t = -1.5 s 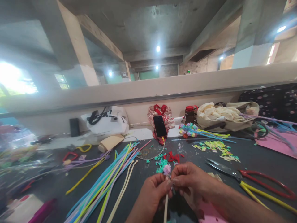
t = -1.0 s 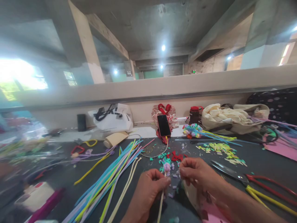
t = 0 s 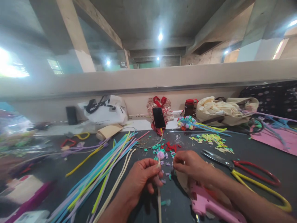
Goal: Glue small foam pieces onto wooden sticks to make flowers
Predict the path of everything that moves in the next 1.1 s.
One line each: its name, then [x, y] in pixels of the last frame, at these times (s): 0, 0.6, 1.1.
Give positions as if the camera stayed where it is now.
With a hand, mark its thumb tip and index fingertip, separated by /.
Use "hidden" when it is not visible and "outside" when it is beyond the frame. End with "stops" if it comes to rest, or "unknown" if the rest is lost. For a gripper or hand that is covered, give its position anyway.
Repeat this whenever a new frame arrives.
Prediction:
wooden stick with purple foam flower: [159, 183] [160, 191] [161, 190]
pink hot glue gun: [210, 203] [210, 203] [202, 198]
left hand: [162, 165]/[160, 168] [165, 169]/[162, 173] [168, 170]/[165, 175]
right hand: [176, 166]/[176, 170] [179, 170]/[179, 173] [212, 207]/[213, 201]

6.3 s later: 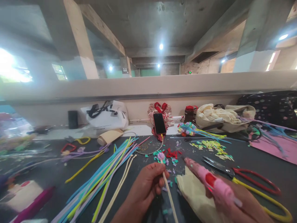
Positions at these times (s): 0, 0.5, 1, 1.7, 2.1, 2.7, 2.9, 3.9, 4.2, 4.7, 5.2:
wooden stick with purple foam flower: [167, 185] [166, 190] [169, 194] [167, 184] [172, 184] [171, 182] [171, 184] [170, 184] [170, 187] [172, 191] [172, 193]
pink hot glue gun: [214, 183] [209, 198] [214, 201] stops
left hand: [166, 165]/[167, 175] [165, 165]/[166, 175] [169, 168]/[169, 179] [169, 168]/[170, 179] [173, 172]/[174, 183] [172, 171]/[175, 183] [173, 171]/[175, 185] [172, 171]/[173, 186] [175, 175]/[174, 186] [179, 180]/[175, 194] [180, 182]/[176, 194]
right hand: [213, 201]/[204, 191] [219, 209]/[214, 199] [182, 192]/[182, 194] [179, 173]/[174, 175] [178, 174]/[176, 179] [177, 174]/[176, 178] [181, 172]/[180, 176] [180, 170]/[180, 173] [184, 167]/[184, 171] [183, 172]/[182, 176] [182, 173]/[181, 179]

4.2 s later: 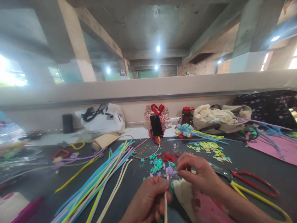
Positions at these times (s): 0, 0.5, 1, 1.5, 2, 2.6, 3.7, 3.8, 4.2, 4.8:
wooden stick with purple foam flower: [166, 195] [167, 199] [167, 202] [165, 195] [160, 185] [171, 193] [166, 191] [163, 190] [160, 189] [152, 186]
left hand: [170, 182]/[169, 193] [175, 187]/[171, 203] [176, 189]/[171, 202] [172, 182]/[168, 192] [163, 174]/[161, 179] [176, 186]/[171, 192] [169, 180]/[168, 188] [166, 178]/[166, 188] [163, 174]/[166, 183] [155, 173]/[158, 179]
right hand: [180, 172]/[180, 177] [178, 178]/[178, 183] [178, 179]/[177, 186] [186, 167]/[177, 165] [180, 176]/[174, 181] [174, 193]/[168, 170] [181, 168]/[175, 160] [182, 165]/[177, 163] [181, 176]/[177, 176] [182, 176]/[185, 183]

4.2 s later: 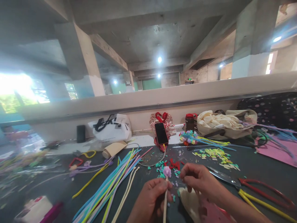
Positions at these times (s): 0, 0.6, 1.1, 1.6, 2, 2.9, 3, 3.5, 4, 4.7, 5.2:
wooden stick with purple foam flower: [166, 193] [159, 191] [156, 193] [148, 195] [146, 198] [150, 208] [148, 206] [147, 203] [149, 200] stops
left hand: [169, 179]/[171, 188] [161, 178]/[164, 185] [161, 179]/[161, 186] [155, 175]/[154, 182] [152, 173]/[152, 177] [154, 172]/[156, 179] [153, 171]/[155, 178] [152, 171]/[154, 178] [152, 171]/[155, 178] stops
right hand: [186, 181]/[182, 181] [186, 181]/[190, 189] [186, 187]/[184, 193] [184, 183]/[191, 194] [187, 183]/[187, 189] [171, 222]/outside outside [179, 187]/[176, 190] [169, 172]/[164, 171] [176, 167]/[173, 172] [172, 174]/[168, 177]

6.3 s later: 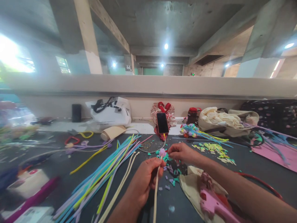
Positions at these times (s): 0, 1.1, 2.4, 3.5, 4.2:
wooden stick with purple foam flower: [157, 180] [157, 181] [172, 184] [169, 181] [171, 182]
small teal foam piece: hidden hidden [176, 173] [182, 167] [175, 172]
left hand: [162, 161]/[164, 166] [163, 161]/[165, 167] [175, 168]/[174, 181] [175, 167]/[172, 181] [176, 169]/[173, 177]
right hand: [173, 156]/[168, 156] [178, 157]/[174, 158] [178, 175]/[179, 175] [186, 168]/[184, 166] [180, 173]/[177, 173]

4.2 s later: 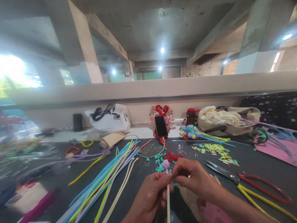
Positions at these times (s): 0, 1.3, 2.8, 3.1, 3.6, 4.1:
wooden stick with purple foam flower: [168, 189] [171, 192] [188, 202] [187, 200] [187, 201] [189, 199]
pink hot glue gun: [213, 211] [213, 211] [252, 183] [259, 167] [251, 158] [255, 159]
left hand: [173, 175]/[170, 184] [176, 178]/[174, 186] [193, 196]/[194, 208] [193, 195]/[193, 206] [195, 196]/[194, 209] [193, 188]/[194, 203]
right hand: [177, 179]/[173, 180] [178, 181]/[178, 182] [248, 180]/[247, 192] [258, 165]/[267, 184] [249, 156]/[241, 159] [255, 157]/[236, 162]

